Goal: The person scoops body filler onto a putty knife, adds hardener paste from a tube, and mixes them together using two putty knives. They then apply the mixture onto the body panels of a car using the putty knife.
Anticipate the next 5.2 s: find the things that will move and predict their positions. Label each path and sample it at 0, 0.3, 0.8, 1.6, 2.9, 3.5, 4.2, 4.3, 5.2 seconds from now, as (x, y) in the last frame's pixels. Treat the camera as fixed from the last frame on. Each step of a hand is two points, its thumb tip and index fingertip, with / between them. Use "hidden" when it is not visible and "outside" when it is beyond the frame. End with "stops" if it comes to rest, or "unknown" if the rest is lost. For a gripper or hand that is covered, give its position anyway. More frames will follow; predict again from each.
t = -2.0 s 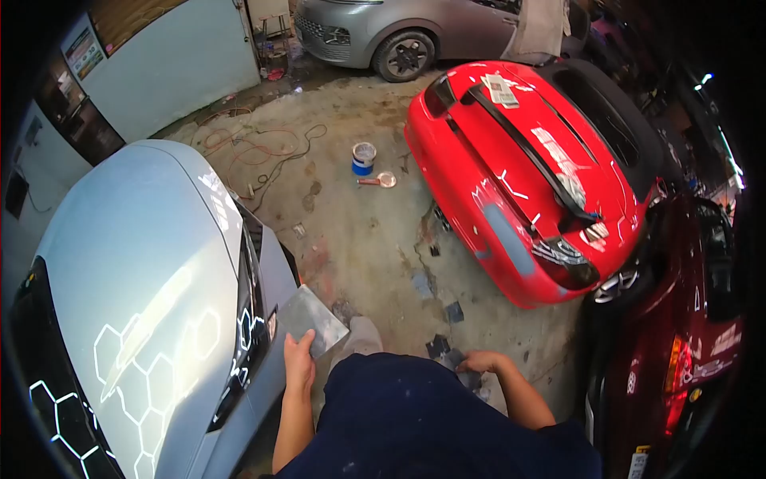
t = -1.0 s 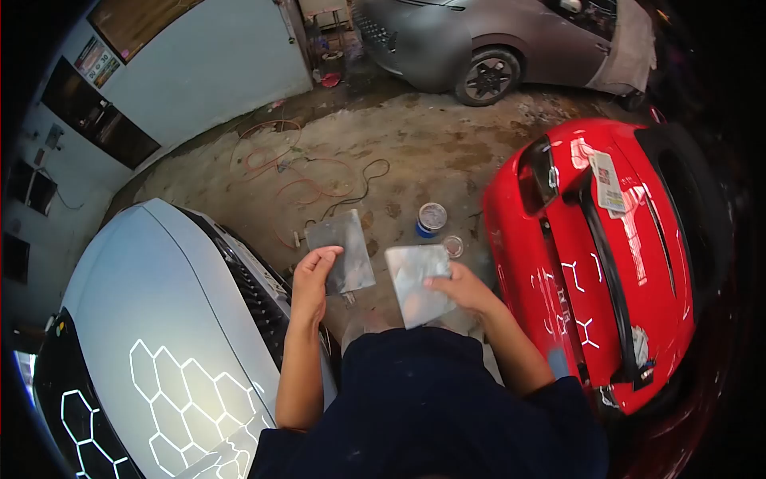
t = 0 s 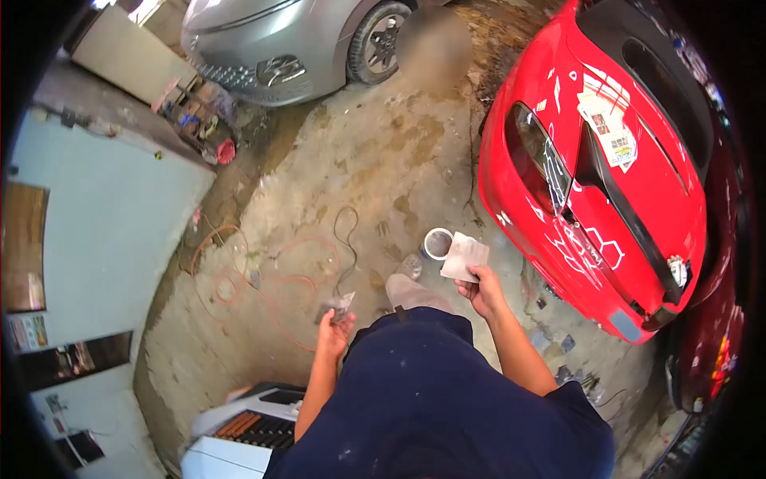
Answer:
dark gray metal putty knife: (336, 308) (346, 260) (343, 208) (445, 208) (453, 211) (424, 240) (418, 246) (416, 251) (412, 254)
whitish metal putty knife: (464, 257) (449, 237) (428, 247) (449, 267) hidden (452, 255) hidden hidden hidden
left hand: (334, 312)/(343, 309) (352, 265)/(345, 280) (342, 216)/(337, 218) (447, 207)/(443, 214) (449, 213)/(451, 209) (425, 238)/(429, 237) (416, 239)/(422, 240) (415, 244)/(418, 246) (411, 246)/(414, 247)
right hand: (471, 265)/(467, 260) (453, 243)/(448, 246) (429, 254)/(420, 261) (446, 265)/(444, 269) (443, 250)/(445, 249) (454, 260)/(455, 261) (449, 250)/(451, 249) (445, 250)/(446, 249) (437, 247)/(435, 248)

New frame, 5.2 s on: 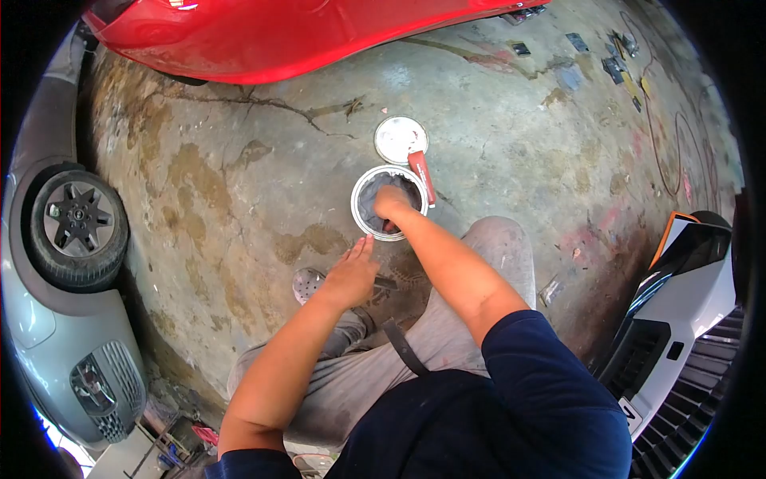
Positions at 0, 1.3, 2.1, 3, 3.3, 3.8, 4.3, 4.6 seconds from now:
dark gray metal putty knife: (383, 283) (367, 178) (265, 213) (360, 245) (369, 245) (324, 211) (292, 206) (311, 202)
whitish metal putty knife: hidden (455, 244) (425, 223) (452, 237) (485, 211) (437, 178) (401, 285) (398, 291)
left hand: (365, 282)/(368, 272) (333, 162)/(344, 158) (204, 225)/(245, 180) (316, 237)/(339, 203) (325, 235)/(349, 197) (297, 227)/(310, 211) (261, 214)/(272, 198) (281, 201)/(297, 180)
right hand: (382, 208)/(382, 211) (509, 249)/(483, 193) (472, 251)/(481, 245) (480, 260)/(426, 259) (504, 238)/(459, 227) (475, 217)/(412, 181) (440, 301)/(383, 299) (423, 307)/(355, 323)

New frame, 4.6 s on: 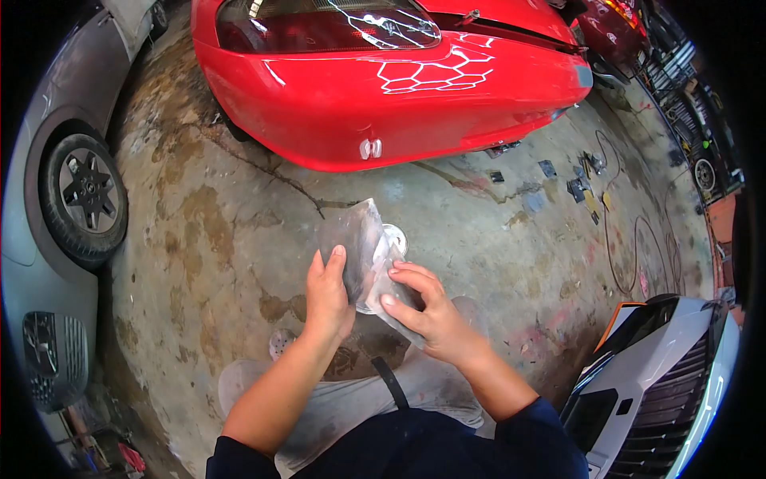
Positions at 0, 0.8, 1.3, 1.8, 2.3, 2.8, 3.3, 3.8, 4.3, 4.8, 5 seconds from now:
dark gray metal putty knife: (352, 251) (339, 238) (358, 260) (300, 223) (303, 229) (374, 274) (379, 274) (345, 265) (345, 250) (338, 247) (337, 248)
whitish metal putty knife: (397, 299) (431, 268) (406, 292) (412, 262) (397, 258) (417, 239) (387, 226) (350, 214) (349, 203) (338, 202) (335, 204)
red hardener tube: (397, 260) (397, 260) hidden hidden hidden hidden hidden (398, 263) (428, 235) (413, 242) (418, 247)
left hand: (338, 245)/(346, 238) (327, 230)/(325, 226) (349, 254)/(347, 244) (277, 224)/(276, 207) (278, 225)/(281, 213) (362, 266)/(356, 255) (366, 265)/(364, 258) (325, 266)/(325, 253) (327, 248)/(330, 235) (323, 242)/(326, 233) (321, 245)/(325, 236)
right hand: (405, 323)/(381, 299) (434, 282)/(433, 248) (400, 305)/(395, 273) (416, 274)/(417, 256) (410, 268)/(405, 250) (425, 252)/(422, 238) (451, 226)/(425, 225) (397, 276)/(405, 269) (420, 229)/(416, 225) (416, 232)/(406, 230) (422, 231)/(410, 229)

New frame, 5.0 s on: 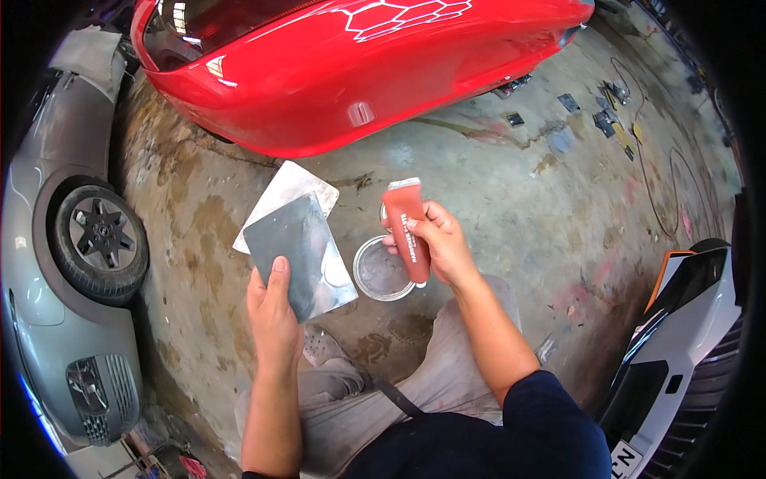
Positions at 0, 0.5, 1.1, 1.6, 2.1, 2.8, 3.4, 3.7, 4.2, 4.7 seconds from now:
dark gray metal putty knife: (299, 256) (316, 265) (334, 269) (341, 270) (342, 271) (343, 278) (330, 278) (284, 261) (332, 239) hidden
whitish metal putty knife: (286, 205) (301, 212) (316, 222) (328, 222) (328, 224) (335, 224) (320, 227) (272, 209) (322, 197) (718, 311)
red hardener tube: (408, 231) (409, 257) (401, 283) (386, 265) (385, 265) (383, 267) (430, 262) (436, 197) (422, 238) (422, 238)
left hand: (276, 259)/(285, 244) (301, 262)/(312, 253) (326, 270)/(329, 264) (335, 275)/(336, 264) (336, 277)/(336, 264) (337, 277)/(338, 268) (317, 271)/(323, 262) (263, 261)/(270, 247) (316, 233)/(323, 232) unknown
right hand: (411, 210)/(398, 208) (413, 222)/(394, 229) (380, 270)/(379, 263) (376, 269)/(373, 268) (378, 270)/(374, 267) (381, 268)/(376, 269) (421, 249)/(409, 245) (429, 176)/(427, 169) (431, 236)/(442, 233) unknown

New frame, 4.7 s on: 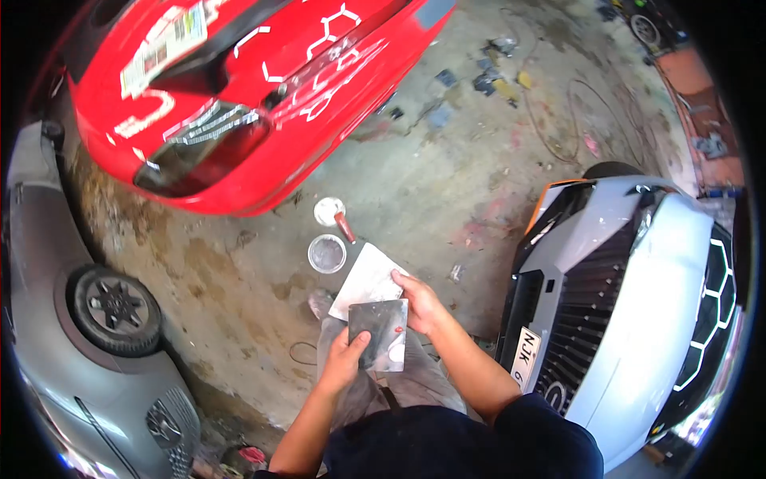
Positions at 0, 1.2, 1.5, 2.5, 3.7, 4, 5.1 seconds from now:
dark gray metal putty knife: (378, 335) (432, 463) (403, 446) (379, 475) (390, 467) outside (427, 454)
whitish metal putty knife: (370, 283) (508, 452) (422, 469) outside outside outside (441, 474)
left hand: (364, 332)/(372, 324) (426, 473)/(432, 438) (393, 464)/(394, 424) outside/(379, 444) (380, 474)/(388, 429) outside/(371, 453) (420, 473)/(424, 420)
right hand: (396, 269)/(377, 270) (485, 467)/(475, 466) outside outside outside outside outside

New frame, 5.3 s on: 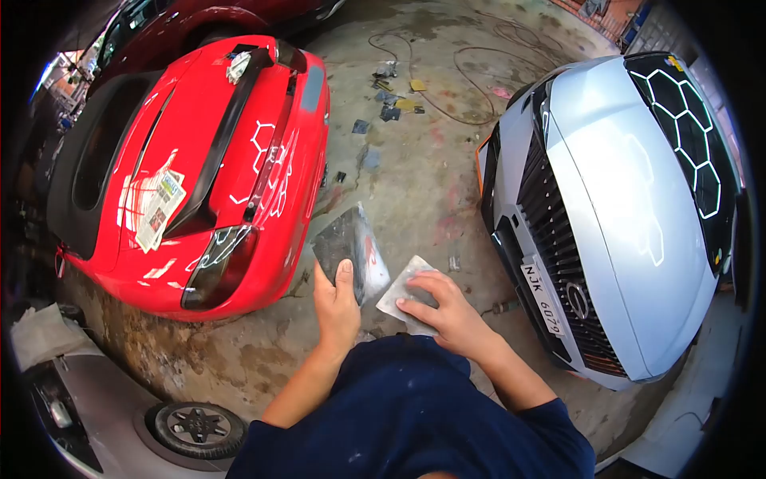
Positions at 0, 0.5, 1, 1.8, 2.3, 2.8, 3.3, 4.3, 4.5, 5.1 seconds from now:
dark gray metal putty knife: (351, 254) (456, 164) (478, 102) (389, 23) (394, 0) outside outside outside outside outside
whitish metal putty knife: (412, 295) (510, 176) (504, 115) (423, 25) (410, 4) outside outside outside outside outside
left hand: (346, 259)/(339, 238) (449, 158)/(440, 151) (478, 102)/(469, 99) (383, 21)/(382, 23) outside/(385, 4) outside outside outside outside outside
right hand: (420, 326)/(397, 307) (514, 202)/(501, 182) (515, 135)/(498, 115) (434, 37)/(412, 24) (422, 10)/(406, 4) outside outside outside outside outside

